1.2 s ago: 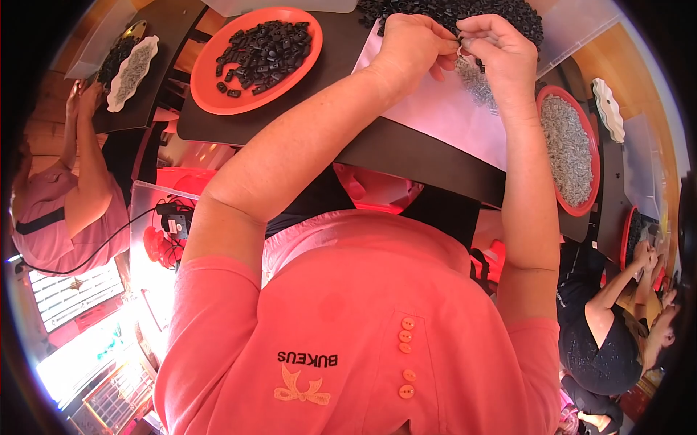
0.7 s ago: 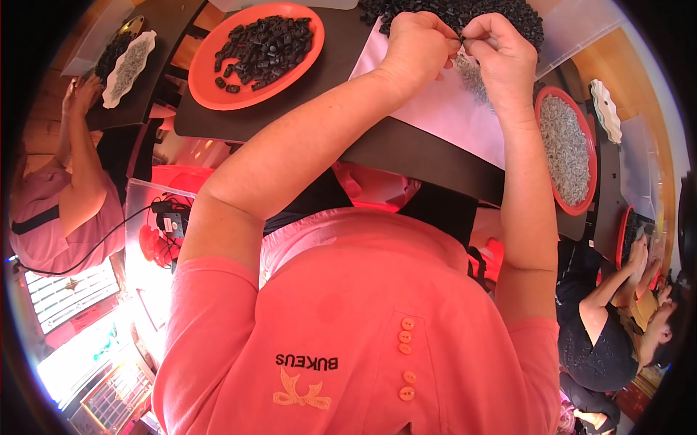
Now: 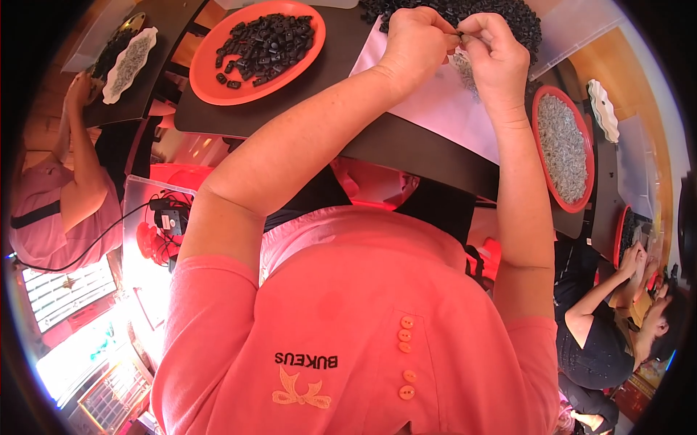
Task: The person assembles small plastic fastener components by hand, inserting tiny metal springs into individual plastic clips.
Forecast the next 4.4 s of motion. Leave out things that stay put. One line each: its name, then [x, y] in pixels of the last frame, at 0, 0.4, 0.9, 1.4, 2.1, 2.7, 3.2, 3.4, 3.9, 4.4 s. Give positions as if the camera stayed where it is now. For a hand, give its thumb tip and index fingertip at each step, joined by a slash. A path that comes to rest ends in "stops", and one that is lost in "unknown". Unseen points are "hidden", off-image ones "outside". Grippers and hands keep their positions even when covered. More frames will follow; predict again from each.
right hand: [468, 34]/[467, 25] [465, 34]/[457, 25] [471, 33]/[462, 16] [465, 35]/[453, 26] [469, 37]/[459, 29] [480, 37]/[480, 22] [480, 37]/[481, 23] [482, 37]/[482, 24] [478, 40]/[482, 29] [482, 40]/[482, 35]

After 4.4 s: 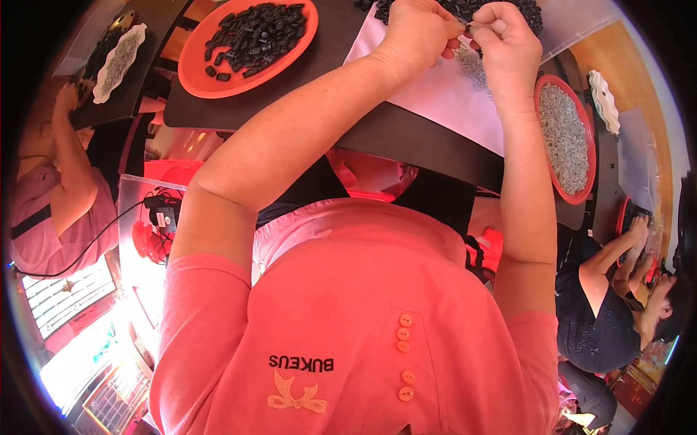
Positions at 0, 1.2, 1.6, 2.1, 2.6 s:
small black plastic clip: [468, 27] [457, 20] [455, 19] [462, 16] [468, 23]
left hand: [458, 26]/[457, 33] [448, 24]/[452, 33] [445, 17]/[445, 18] [449, 13]/[456, 23] [459, 16]/[465, 28]
right hand: [481, 26]/[481, 21] [456, 23]/[448, 3] [454, 25]/[451, 3] [462, 23]/[463, 0] [466, 26]/[462, 8]

